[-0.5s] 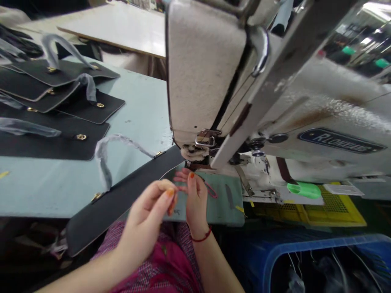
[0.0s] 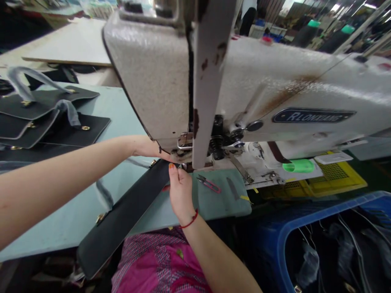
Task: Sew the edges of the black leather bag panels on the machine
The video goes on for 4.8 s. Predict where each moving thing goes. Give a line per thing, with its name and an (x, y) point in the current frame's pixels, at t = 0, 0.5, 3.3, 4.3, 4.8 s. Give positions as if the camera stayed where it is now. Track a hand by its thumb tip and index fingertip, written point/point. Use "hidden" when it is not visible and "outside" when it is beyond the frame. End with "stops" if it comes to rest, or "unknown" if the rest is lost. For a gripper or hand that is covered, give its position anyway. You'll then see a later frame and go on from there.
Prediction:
black leather bag panel with wrapped handle: (127, 216) (165, 236) hidden (176, 142) (176, 142)
black leather bag panel with wrapped handle: hidden hidden (169, 226) (151, 185) (151, 185)
plain black leather panel: (21, 126) (21, 126) (21, 126) (21, 126) (13, 121)
right hand: (172, 165)/(170, 182) (178, 169)/(183, 185) (142, 235)/(147, 230) (168, 202)/(162, 188) unknown

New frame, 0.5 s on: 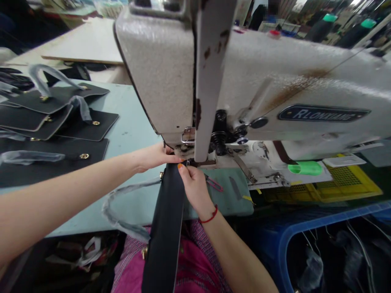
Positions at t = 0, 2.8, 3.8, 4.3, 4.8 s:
black leather bag panel with wrapped handle: (166, 228) hidden (180, 139) stops
black leather bag panel with wrapped handle: hidden (171, 221) (155, 180) stops
plain black leather panel: (27, 119) (27, 119) (27, 119) (31, 114) (53, 136)
left hand: (186, 161)/(187, 155) (131, 213)/(124, 189) (64, 153)/(46, 130) (64, 125)/(56, 116) (77, 154)/(77, 143)
right hand: (181, 165)/(186, 181) (144, 226)/(150, 223) (170, 197)/(165, 183) unknown

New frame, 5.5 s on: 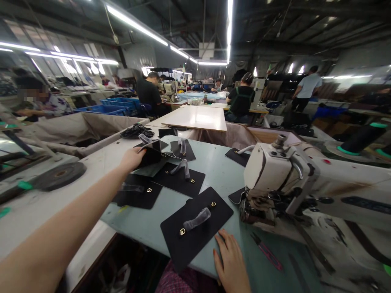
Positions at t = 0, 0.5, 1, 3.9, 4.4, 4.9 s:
black leather bag panel with wrapped handle: (197, 225) (197, 225) (193, 226) (197, 277) outside outside
plain black leather panel: (150, 153) (143, 167) stops
left hand: (150, 152)/(146, 151) (150, 216)/(157, 210) (162, 218)/(165, 206) (172, 292)/outside outside outside
right hand: (217, 251)/(215, 235) (218, 251)/(215, 237) (194, 230)/(195, 218) outside outside outside/(263, 287)

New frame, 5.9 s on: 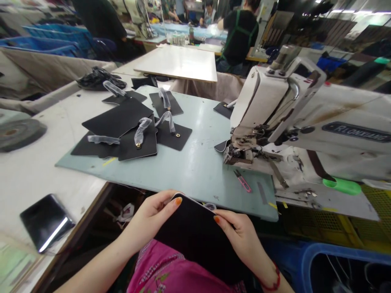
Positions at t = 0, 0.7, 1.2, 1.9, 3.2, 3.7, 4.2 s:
black leather bag panel with wrapped handle: (195, 236) (175, 203) (182, 200) (191, 197) (209, 157) (211, 151) (207, 152)
left hand: (181, 199)/(186, 200) (164, 199)/(169, 198) unknown
right hand: (216, 216)/(207, 210) (179, 198)/(183, 202) (220, 188)/(210, 182) (208, 211)/(196, 212) (230, 155)/(220, 166) stops

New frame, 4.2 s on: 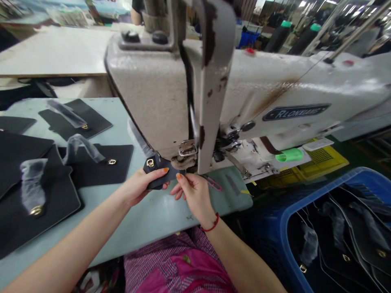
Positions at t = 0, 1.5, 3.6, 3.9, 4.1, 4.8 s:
black leather bag panel with wrapped handle: (159, 169) (149, 163) (134, 192) (134, 192) (134, 192) (142, 193)
pink thread snips: (214, 184) (214, 184) (179, 181) (165, 175) (193, 191) (207, 192)
right hand: (179, 173)/(174, 191) (176, 170)/(176, 189) (180, 189)/(183, 185) (168, 181)/(172, 183) (194, 198)/(191, 198) (186, 180)/(194, 191)

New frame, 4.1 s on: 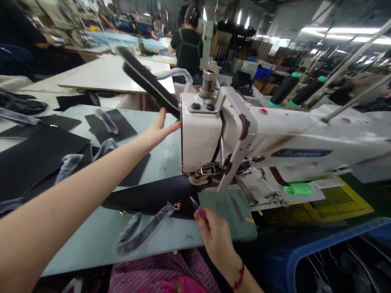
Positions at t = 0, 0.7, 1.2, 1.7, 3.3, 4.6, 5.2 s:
black leather bag panel with wrapped handle: (153, 198) (156, 200) (156, 209) (156, 204) (161, 202) (143, 196) (151, 189)
pink thread snips: (198, 208) (212, 213) (221, 215) stops
right hand: (198, 215)/(195, 216) (194, 195)/(199, 208) (192, 197)/(198, 213) (192, 190)/(200, 206) (194, 205)/(193, 221) (193, 198)/(192, 218) (191, 184)/(186, 198)

